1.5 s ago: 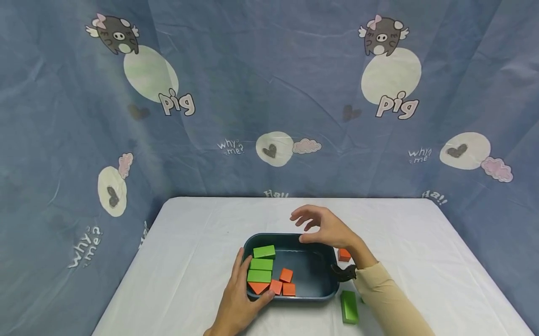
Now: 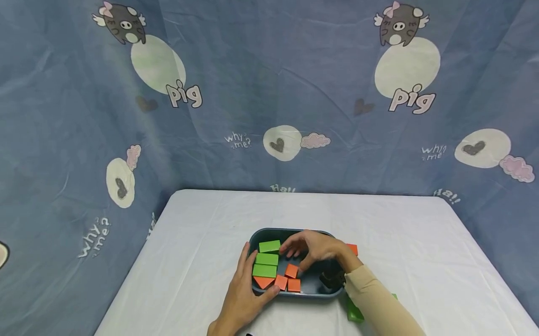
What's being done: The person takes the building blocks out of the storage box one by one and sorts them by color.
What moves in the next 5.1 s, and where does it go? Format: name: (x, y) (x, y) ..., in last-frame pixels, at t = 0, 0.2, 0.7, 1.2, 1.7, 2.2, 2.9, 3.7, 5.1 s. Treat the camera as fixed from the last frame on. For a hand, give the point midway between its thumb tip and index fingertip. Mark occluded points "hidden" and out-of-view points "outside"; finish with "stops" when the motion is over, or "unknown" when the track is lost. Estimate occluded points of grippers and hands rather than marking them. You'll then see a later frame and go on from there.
orange cube block: (291, 271) (291, 271) (291, 271) (298, 271) (298, 270) (297, 267) (296, 257) (322, 228) (383, 235)
right hand: (280, 259) (282, 260) (283, 268) (289, 275) (291, 274) (289, 272) (286, 261) (311, 229) (369, 236)

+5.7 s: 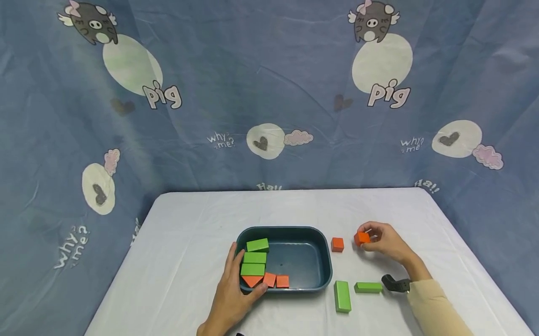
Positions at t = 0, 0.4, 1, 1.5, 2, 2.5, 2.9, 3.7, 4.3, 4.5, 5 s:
right hand: (350, 240) (350, 244) (348, 247) (350, 240) (350, 226) (324, 214) (304, 213) (263, 218) (253, 227) (251, 232) (250, 239)

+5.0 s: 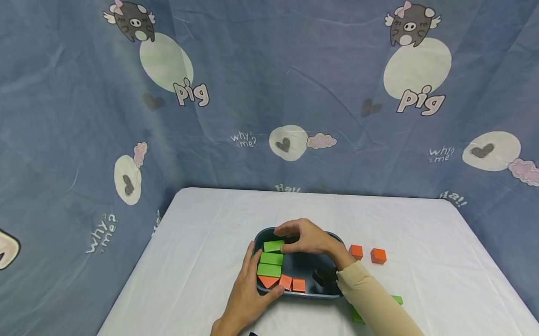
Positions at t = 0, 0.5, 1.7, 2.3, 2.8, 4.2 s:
green rectangular block: (274, 246) (274, 246) (279, 249) (281, 247) (282, 244) (352, 229)
right hand: (269, 240) (271, 247) (275, 251) (276, 248) (277, 243) (346, 231)

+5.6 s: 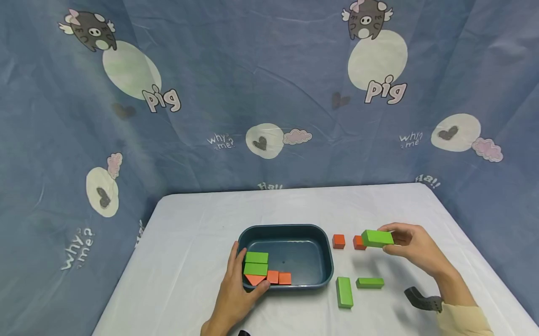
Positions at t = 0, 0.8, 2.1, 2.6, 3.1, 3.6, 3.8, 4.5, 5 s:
green rectangular block: (377, 238) (402, 264) (410, 284) stops
right hand: (369, 240) (394, 263) (404, 284) (403, 267) (384, 245) (362, 235) (353, 232) (321, 222) (297, 216)

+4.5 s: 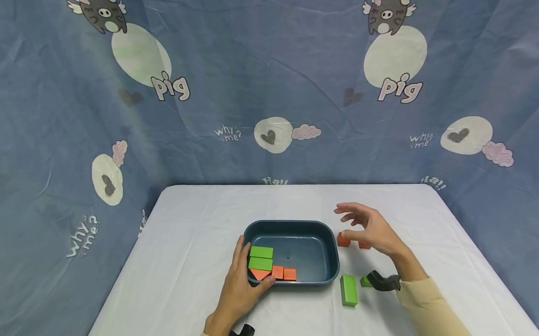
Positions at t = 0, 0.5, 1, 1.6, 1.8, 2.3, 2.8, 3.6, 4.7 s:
right hand: (329, 219) (306, 213) (286, 210) (266, 217) (261, 221) (254, 235) (250, 247) (255, 247) (258, 241)

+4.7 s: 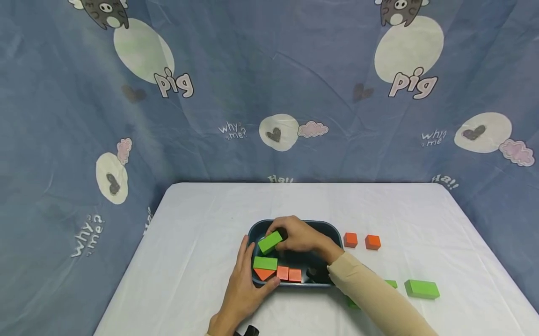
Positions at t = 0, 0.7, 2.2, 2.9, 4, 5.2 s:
green rectangular block: (269, 242) (279, 232) (345, 243) (374, 266) (395, 304) (394, 310)
right hand: (263, 241) (272, 232) (336, 244) (365, 264) (386, 302) (384, 308)

